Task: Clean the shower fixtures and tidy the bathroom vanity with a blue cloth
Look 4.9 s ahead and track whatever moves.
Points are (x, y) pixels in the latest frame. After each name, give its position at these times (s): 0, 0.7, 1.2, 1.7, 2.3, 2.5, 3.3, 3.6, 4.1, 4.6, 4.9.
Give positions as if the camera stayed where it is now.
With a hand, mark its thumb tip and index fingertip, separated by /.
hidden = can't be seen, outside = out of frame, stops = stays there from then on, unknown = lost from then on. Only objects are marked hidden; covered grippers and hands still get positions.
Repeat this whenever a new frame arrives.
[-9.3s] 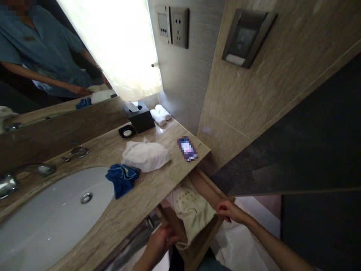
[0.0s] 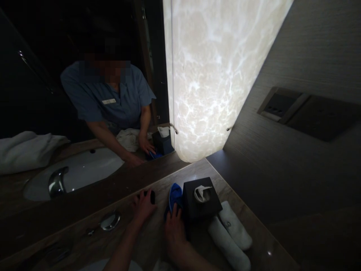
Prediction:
blue cloth: (175, 200) (161, 251) (161, 251) (187, 218) (207, 192) (197, 175) (209, 170) stops
black tissue box: (201, 201) (199, 198) (193, 190) (191, 188) (183, 182) (180, 182) (186, 191) stops
white tissue: (202, 193) (202, 193) (202, 193) (202, 193) (202, 193) (202, 193) (184, 179) (186, 172) (186, 176) (189, 177) (192, 176)
left hand: (152, 204)/(150, 188) (182, 204)/(187, 203) unknown
right hand: (167, 230)/(166, 216) (212, 187)/(209, 182) (203, 173)/(198, 171) unknown

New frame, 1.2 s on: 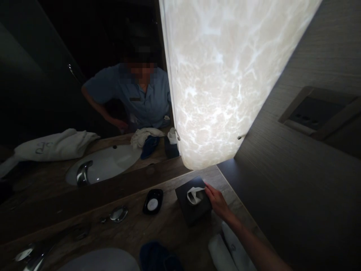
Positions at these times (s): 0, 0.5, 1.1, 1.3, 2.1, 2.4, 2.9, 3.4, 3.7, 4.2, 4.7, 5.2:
blue cloth: (158, 257) (186, 229) (212, 204) (203, 183) (216, 180) stops
black tissue box: (193, 202) (190, 200) (185, 191) (182, 191) (188, 200) stops
white tissue: (195, 195) (195, 195) (195, 195) (195, 195) (181, 193) (181, 187) (183, 190) (186, 192) (190, 191) (192, 194) (191, 187) (192, 188)

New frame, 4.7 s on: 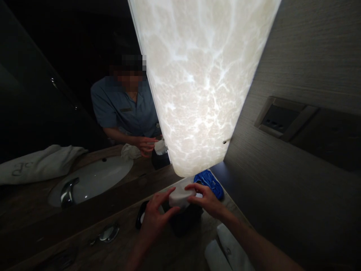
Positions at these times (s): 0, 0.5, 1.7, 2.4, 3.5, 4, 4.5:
blue cloth: (210, 184) (210, 184) (210, 184) (210, 184) (204, 179) (226, 195) hidden
black soap dish with white soap: (142, 215) (142, 215) (142, 215) (142, 215) (144, 212) (150, 215) (152, 219)
white tissue: (181, 196) (183, 197) (176, 209) (182, 205) stops
left hand: (176, 204)/(172, 187) (178, 206)/(178, 195) (173, 221)/(168, 208) (176, 201)/(178, 202) (153, 204)/(151, 197) (152, 222)/(144, 213) outside
right hand: (187, 198)/(185, 191) (188, 199)/(185, 196) (177, 211)/(180, 215) (185, 201)/(176, 194) (203, 190)/(200, 180) (239, 202)/(230, 195) outside

